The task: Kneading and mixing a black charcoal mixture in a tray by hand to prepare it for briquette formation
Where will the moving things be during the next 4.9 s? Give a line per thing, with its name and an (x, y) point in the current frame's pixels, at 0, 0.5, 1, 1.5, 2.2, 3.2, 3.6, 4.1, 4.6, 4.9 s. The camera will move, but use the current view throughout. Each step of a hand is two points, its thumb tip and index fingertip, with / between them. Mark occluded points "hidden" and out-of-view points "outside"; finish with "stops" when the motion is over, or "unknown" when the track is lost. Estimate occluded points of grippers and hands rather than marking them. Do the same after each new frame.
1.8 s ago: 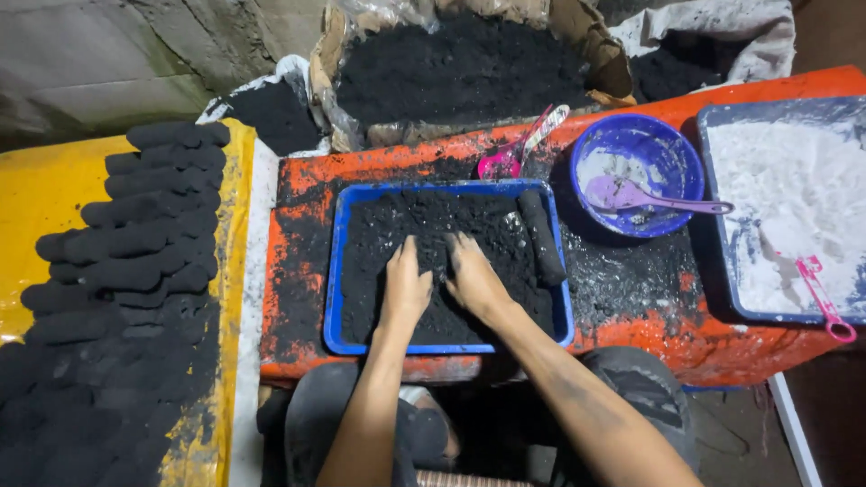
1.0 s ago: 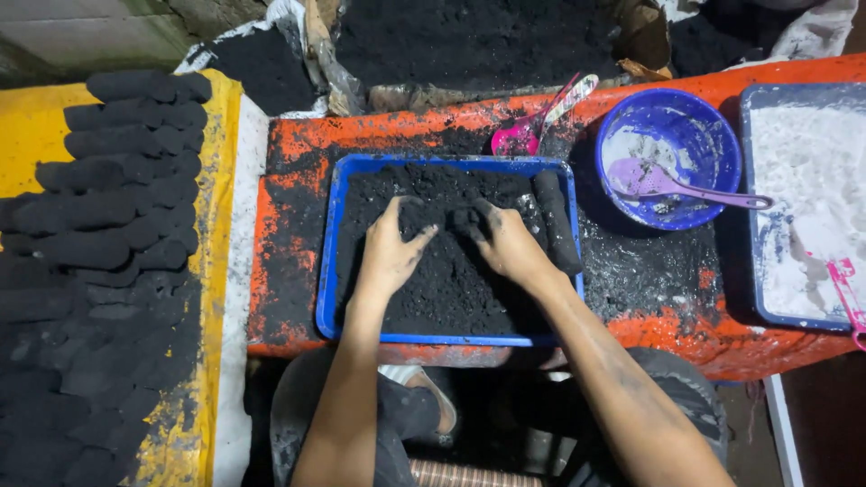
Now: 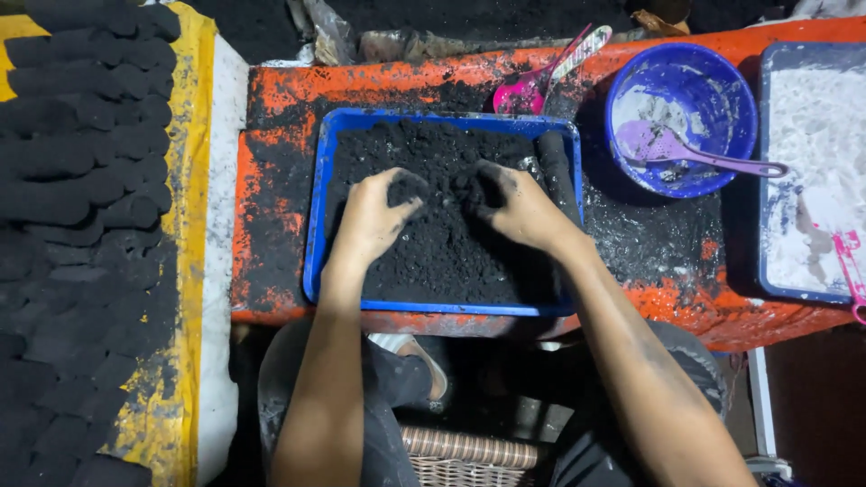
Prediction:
left hand: (423, 199)/(423, 182) (440, 210)/(438, 172) (446, 189)/(445, 166) (430, 184)/(432, 187) (423, 205)/(423, 201) (420, 227)/(410, 180) (412, 201)/(413, 196) (415, 190)/(416, 173) (398, 174)/(401, 178) (388, 157)/(403, 160)
right hand: (466, 204)/(460, 173) (454, 195)/(456, 168) (450, 183)/(444, 166) (454, 178)/(448, 167) (442, 242)/(424, 174) (472, 204)/(472, 196) (465, 194)/(463, 181) (472, 190)/(474, 180) (428, 210)/(434, 167) (433, 221)/(425, 194)

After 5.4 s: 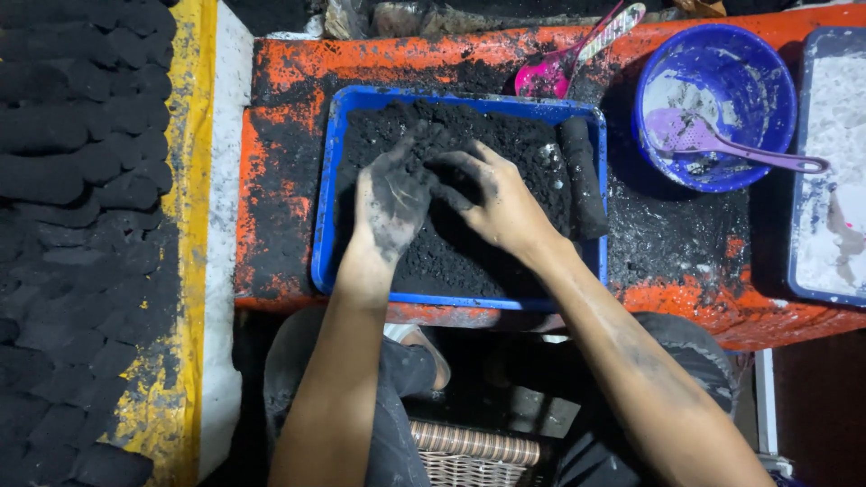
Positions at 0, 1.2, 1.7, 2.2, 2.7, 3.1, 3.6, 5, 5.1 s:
left hand: (405, 140)/(420, 124) (425, 146)/(416, 193) (433, 185)/(434, 181) (428, 177)/(424, 175) (428, 222)/(421, 199) (421, 221)/(417, 176) (413, 219)/(414, 191) (439, 177)/(439, 181) (440, 177)/(435, 178)
right hand: (435, 191)/(432, 160) (476, 221)/(469, 209) (487, 187)/(490, 157) (478, 189)/(479, 167) (457, 233)/(448, 190) (458, 233)/(447, 195) (453, 262)/(445, 238) (467, 202)/(464, 185) (472, 225)/(464, 197)

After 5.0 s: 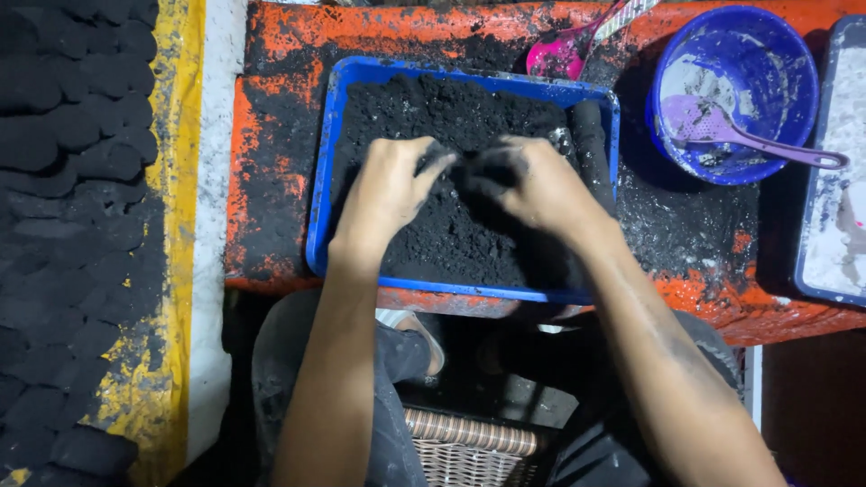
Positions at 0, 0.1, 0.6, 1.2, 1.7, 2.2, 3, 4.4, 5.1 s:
left hand: (444, 160)/(443, 164) (445, 160)/(439, 161) (447, 175)/(436, 168) (438, 166)/(432, 157) (435, 204)/(435, 162) (447, 199)/(448, 165) (444, 167)/(441, 154) (429, 205)/(415, 157) (448, 151)/(440, 151)
right hand: (472, 187)/(470, 169) (476, 212)/(468, 182) (473, 163)/(480, 147) (477, 213)/(455, 165) (482, 158)/(480, 128) (476, 161)/(474, 149) (462, 234)/(448, 151) (470, 157)/(474, 130) (487, 157)/(476, 152)

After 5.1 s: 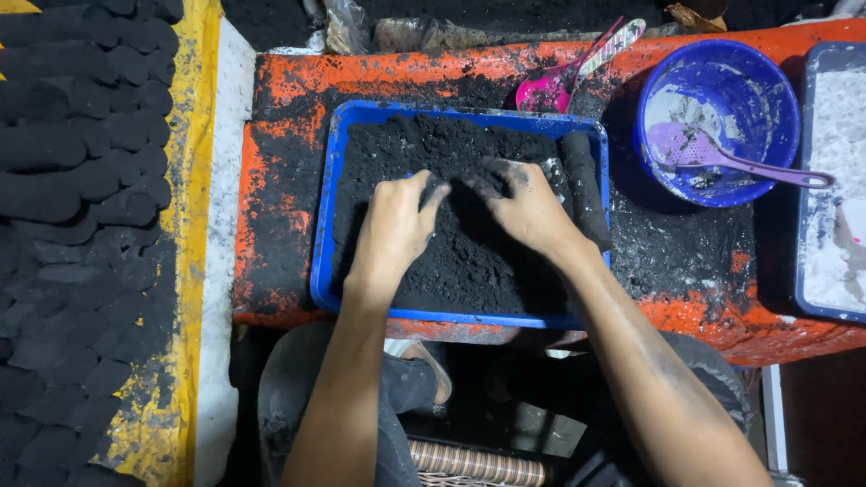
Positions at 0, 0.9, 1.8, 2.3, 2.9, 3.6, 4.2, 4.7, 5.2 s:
left hand: (442, 187)/(435, 186) (438, 197)/(431, 199) (439, 203)/(433, 194) (441, 207)/(425, 198) (440, 235)/(433, 187) (434, 190)/(429, 191) (437, 204)/(428, 193) (433, 238)/(426, 183) (439, 228)/(440, 191)
right hand: (480, 190)/(470, 186) (478, 198)/(481, 180) (463, 207)/(471, 172) (478, 200)/(480, 180) (457, 242)/(446, 188) (475, 191)/(472, 173) (453, 215)/(456, 174) (453, 235)/(447, 206) (468, 203)/(461, 181)

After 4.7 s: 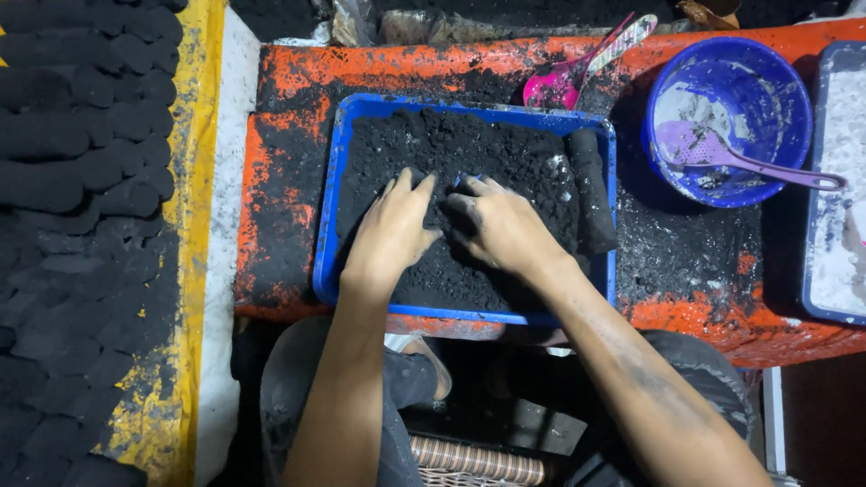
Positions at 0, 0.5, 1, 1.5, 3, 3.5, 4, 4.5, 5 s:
left hand: (438, 236)/(432, 179) (445, 225)/(446, 188) (453, 208)/(452, 183) (447, 230)/(454, 199) (438, 197)/(436, 175) (425, 241)/(420, 192) (425, 184)/(412, 178) (405, 156)/(384, 138) (396, 161)/(378, 148)
right hand: (459, 233)/(453, 203) (474, 200)/(468, 178) (481, 204)/(475, 180) (478, 199)/(474, 160) (463, 218)/(475, 177) (468, 231)/(454, 195) (455, 202)/(463, 163) (387, 274)/(395, 225) (406, 209)/(401, 190)

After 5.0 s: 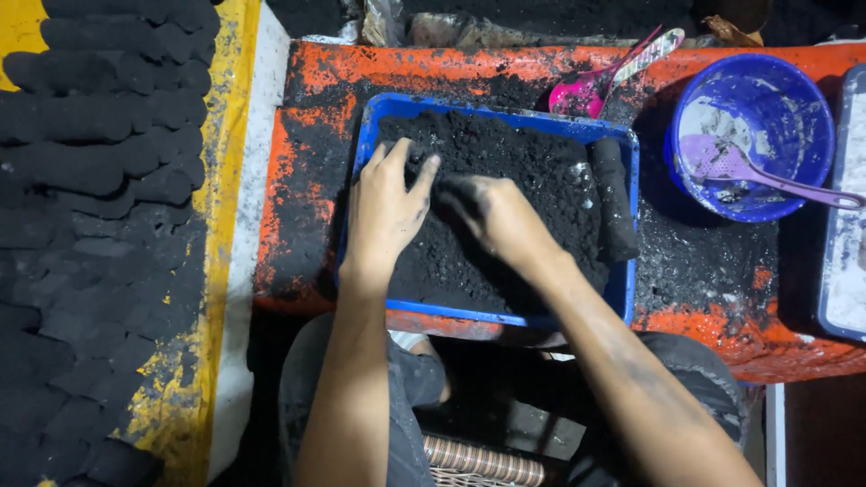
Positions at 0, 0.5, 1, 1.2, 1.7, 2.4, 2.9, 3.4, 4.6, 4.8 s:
black charcoal mixture: (474, 211) (486, 213) (487, 213) (487, 213) (485, 214) (486, 213) (484, 213) (487, 218) (497, 226) (498, 226)
left hand: (434, 158)/(413, 145) (445, 159)/(424, 148) (460, 173)/(443, 158) (462, 177)/(444, 161) (459, 179)/(441, 160) (462, 191)/(454, 170) (462, 192)/(453, 168) (463, 190)/(448, 169) (492, 267)/(480, 202) (485, 255)/(480, 202)
right hand: (439, 207)/(433, 188) (481, 186)/(495, 172) (495, 178)/(489, 169) (489, 194)/(487, 181) (486, 191)/(489, 178) (488, 198)/(494, 176) (494, 174)/(494, 181) (504, 191)/(507, 195) (510, 295)/(523, 206) (515, 278)/(513, 206)

